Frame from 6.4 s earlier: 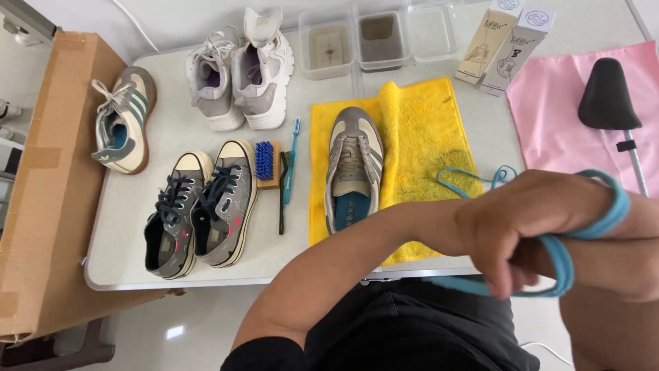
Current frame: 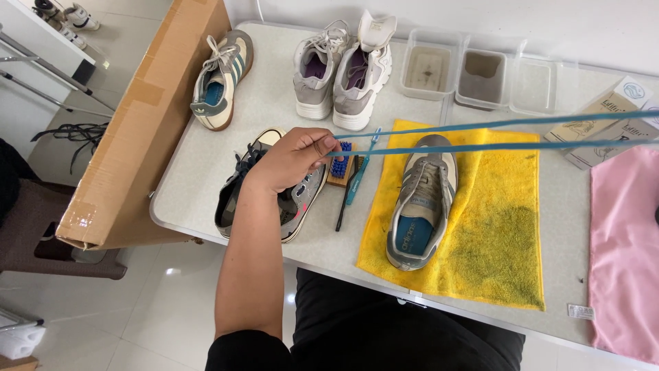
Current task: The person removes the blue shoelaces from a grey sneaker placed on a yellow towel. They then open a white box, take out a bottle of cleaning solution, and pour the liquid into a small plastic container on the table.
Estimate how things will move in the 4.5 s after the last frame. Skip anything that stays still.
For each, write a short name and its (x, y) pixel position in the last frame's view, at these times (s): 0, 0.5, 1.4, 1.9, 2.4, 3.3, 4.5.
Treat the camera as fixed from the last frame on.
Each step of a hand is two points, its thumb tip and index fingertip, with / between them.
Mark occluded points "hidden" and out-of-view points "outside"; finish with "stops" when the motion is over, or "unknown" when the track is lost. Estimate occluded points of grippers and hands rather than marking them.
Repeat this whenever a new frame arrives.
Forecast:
blue shoelace: (484, 138) (461, 141) (449, 220) (415, 200) (421, 190) (421, 190) (463, 261)
yellow towel: (461, 214) (461, 214) (461, 214) (462, 213) (464, 213) (471, 216) (518, 194)
left hand: (332, 134)/(336, 156) (301, 139)/(309, 149) (445, 206)/(459, 213) (380, 177)/(384, 172) (388, 184)/(399, 159) (380, 220)/(385, 191) (445, 260)/(466, 254)

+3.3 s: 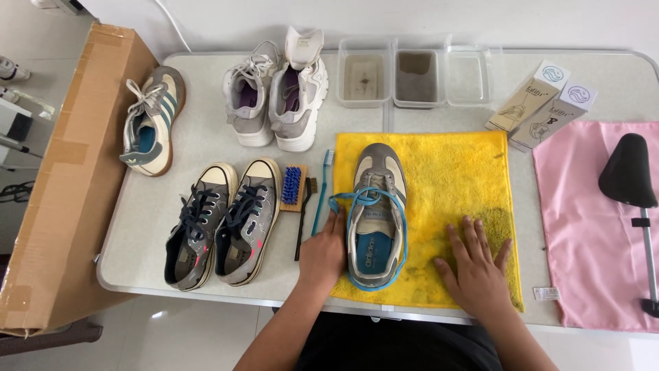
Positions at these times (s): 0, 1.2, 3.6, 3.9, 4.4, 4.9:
blue shoelace: (371, 204) (391, 300) (408, 208) (385, 294) (372, 225) (390, 224)
left hand: (341, 236)/(342, 206) (372, 304)/(395, 291) (407, 239)/(405, 237) (413, 237)/(398, 242) (303, 192)/(310, 206) (360, 196)/(385, 207)
right hand: (436, 261)/(450, 225) (433, 287)/(424, 290) unknown

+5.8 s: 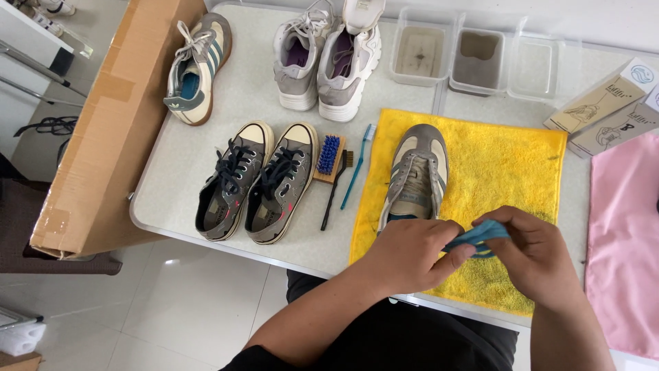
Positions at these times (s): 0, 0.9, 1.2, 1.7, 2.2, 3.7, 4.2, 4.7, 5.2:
blue shoelace: (478, 238) (374, 104) stops
blue toothbrush: (357, 166) (373, 136) (365, 145) (351, 194) stops
thin black brush: (335, 190) (335, 190) (332, 207) (329, 205) stops
chunky white and grey sneaker: (301, 62) (301, 62) (301, 62) (301, 62) (302, 39) (274, 51) stops
chunky white and grey sneaker with raised tongue: (348, 64) (348, 64) (348, 64) (348, 64) (355, 50) (322, 52) stops
pale lavender product box: (618, 126) (618, 126) (618, 126) (618, 126) (618, 126) (618, 126) (618, 126) (633, 119) outside
left hand: (467, 246)/(450, 241) (368, 176)/(372, 155) (362, 186)/(361, 173) (349, 156)/(350, 144) (357, 104)/(340, 64) (414, 180)/(418, 162) (395, 160)/(405, 154) stops
right hand: (487, 244)/(480, 214) (462, 261)/(476, 228) (463, 261)/(477, 229) (462, 259)/(477, 229) (465, 260)/(480, 230) (460, 258)/(476, 228) (565, 186)/(581, 167) (645, 124)/outside outside

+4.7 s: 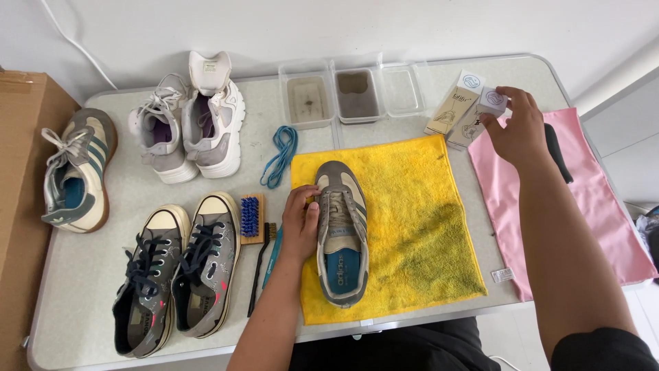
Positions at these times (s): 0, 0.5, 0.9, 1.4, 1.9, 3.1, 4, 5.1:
pale lavender product box: (478, 117) (490, 99) (495, 77) (498, 75) (497, 93) stops
white and cream product box: (455, 104) (455, 104) (455, 104) (455, 104) (464, 107) (359, 286) (355, 281) (401, 313)
left hand: (315, 202)/(321, 193) (314, 202)/(321, 193) (313, 203)/(320, 193) (312, 202)/(320, 193) (310, 201)/(317, 195) (349, 289)/(334, 256) (333, 278)/(325, 260) (366, 358)/(359, 307)
right hand: (489, 117)/(502, 92) (503, 101)/(513, 79) (508, 80)/(516, 64) (505, 73)/(514, 55) (469, 110)/(482, 86) (395, 306)/(385, 281) (402, 290)/(385, 271) (453, 270)/(449, 250)

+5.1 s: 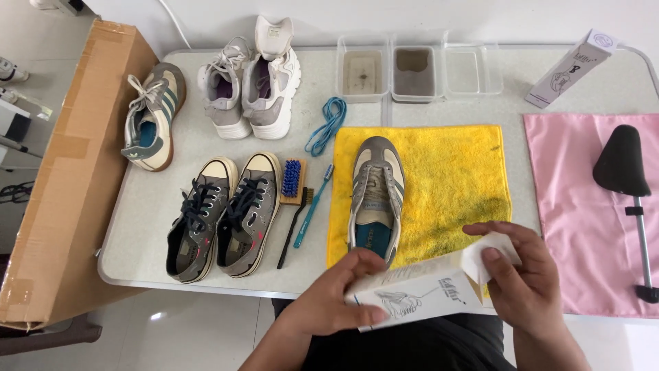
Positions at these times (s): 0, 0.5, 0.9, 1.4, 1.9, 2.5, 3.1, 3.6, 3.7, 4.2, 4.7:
white and cream product box: (424, 290) (407, 283) (411, 279) (411, 277) (389, 282) (399, 241) (393, 289) (443, 280) (454, 249) (453, 209) (453, 209)
small white bottle of cleaning solution: hidden hidden hidden hidden hidden (514, 245) (504, 283) (492, 276) (511, 255) (461, 262) (422, 273)
left hand: (383, 317)/(383, 273) (415, 308)/(399, 274) (421, 315)/(390, 261) (392, 296)/(395, 254) (438, 283)/(427, 276) (391, 278)/(378, 229) (404, 309)/(396, 251) (452, 299)/(438, 242) (446, 290)/(429, 234) (450, 289)/(437, 250) (437, 288)/(433, 266)
right hand: (487, 255)/(487, 235) (474, 279)/(452, 287) (459, 290)/(449, 269) (432, 272)/(419, 263) (435, 290)/(421, 275) (564, 237)/(546, 225) (542, 223)/(534, 207) (459, 264)/(470, 216) (476, 240)/(494, 193) (489, 232)/(455, 210) (444, 258)/(428, 236)

